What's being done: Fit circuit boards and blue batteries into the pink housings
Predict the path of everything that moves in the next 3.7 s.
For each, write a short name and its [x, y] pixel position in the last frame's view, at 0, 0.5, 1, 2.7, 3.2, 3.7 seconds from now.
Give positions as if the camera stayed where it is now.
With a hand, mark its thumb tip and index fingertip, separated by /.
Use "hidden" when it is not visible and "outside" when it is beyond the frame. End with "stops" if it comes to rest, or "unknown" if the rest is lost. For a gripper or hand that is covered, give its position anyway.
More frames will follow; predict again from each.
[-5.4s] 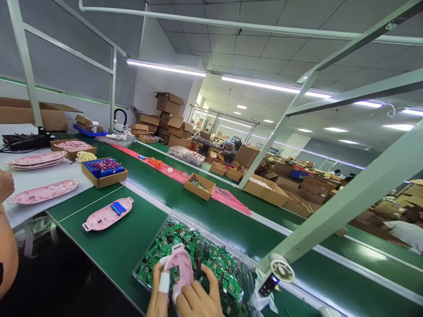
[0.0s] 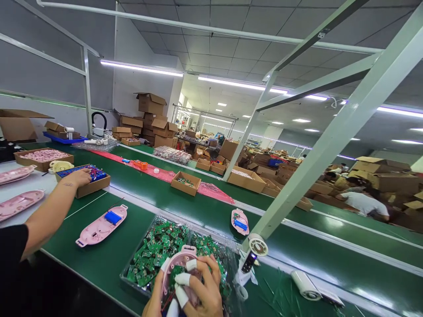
pink housing with blue battery: [178, 277] [183, 282] [178, 286] [170, 281] [167, 276] [164, 266]
green circuit board: [176, 277] [179, 277] [172, 285] [161, 269] [161, 274] hidden
right hand: [188, 283]/[179, 280] [197, 288]/[192, 263] [192, 296]/[186, 275] unknown

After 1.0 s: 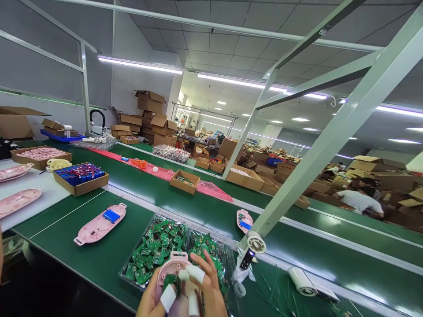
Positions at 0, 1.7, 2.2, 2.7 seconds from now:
pink housing with blue battery: [177, 284] [169, 278] [166, 274] [163, 264]
green circuit board: [171, 283] [160, 267] [160, 272] hidden
left hand: [172, 279]/[176, 263] [159, 261]/[158, 253] [161, 269]/[155, 255] [146, 267]/[149, 258]

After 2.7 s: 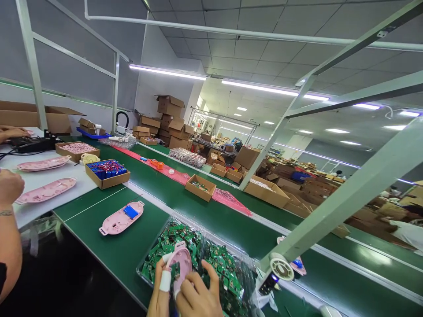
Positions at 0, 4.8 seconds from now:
pink housing with blue battery: [180, 269] [274, 241]
pink housing with blue battery: [122, 218] [204, 278]
left hand: [164, 268]/[166, 259] [184, 304]/[187, 264]
right hand: [179, 284]/[174, 298] [211, 290]/[204, 261]

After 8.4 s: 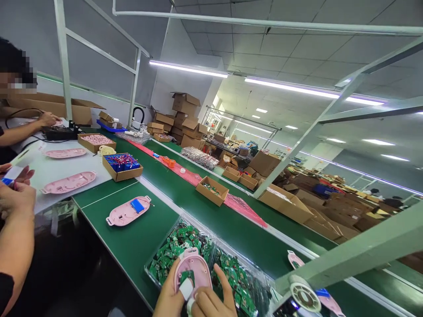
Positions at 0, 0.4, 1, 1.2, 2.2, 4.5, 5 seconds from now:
pink housing with blue battery: [192, 277] [192, 277] [182, 235] [224, 197] [351, 295] stops
pink housing with blue battery: [129, 211] [129, 211] [129, 211] [129, 211] [131, 198] [203, 297] [207, 301]
green circuit board: [186, 277] [186, 278] [168, 223] [213, 199] hidden hidden hidden
left hand: [189, 276]/[185, 255] [192, 276]/[186, 256] [156, 223]/[161, 217] [134, 235]/[134, 228] [132, 207]/[128, 198] unknown
right hand: [203, 293]/[194, 313] [197, 293]/[188, 311] [191, 250]/[186, 236] [218, 214]/[217, 216] [203, 245]/[205, 246] [209, 298]/[204, 275] [216, 291]/[211, 282]

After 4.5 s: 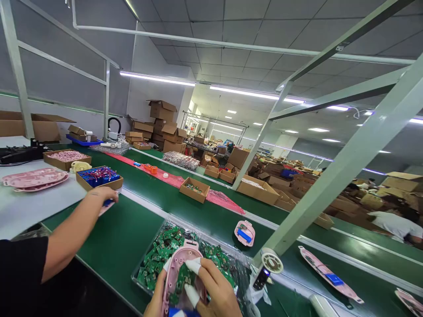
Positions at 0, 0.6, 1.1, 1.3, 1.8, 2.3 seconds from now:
green circuit board: [185, 276] [183, 278] [183, 280] [183, 277] [179, 282] [172, 283]
right hand: [191, 284]/[184, 264] [194, 275]/[189, 268] [194, 280]/[186, 275] [207, 278]/[188, 270] [204, 292]/[190, 274] [195, 285]/[196, 267]

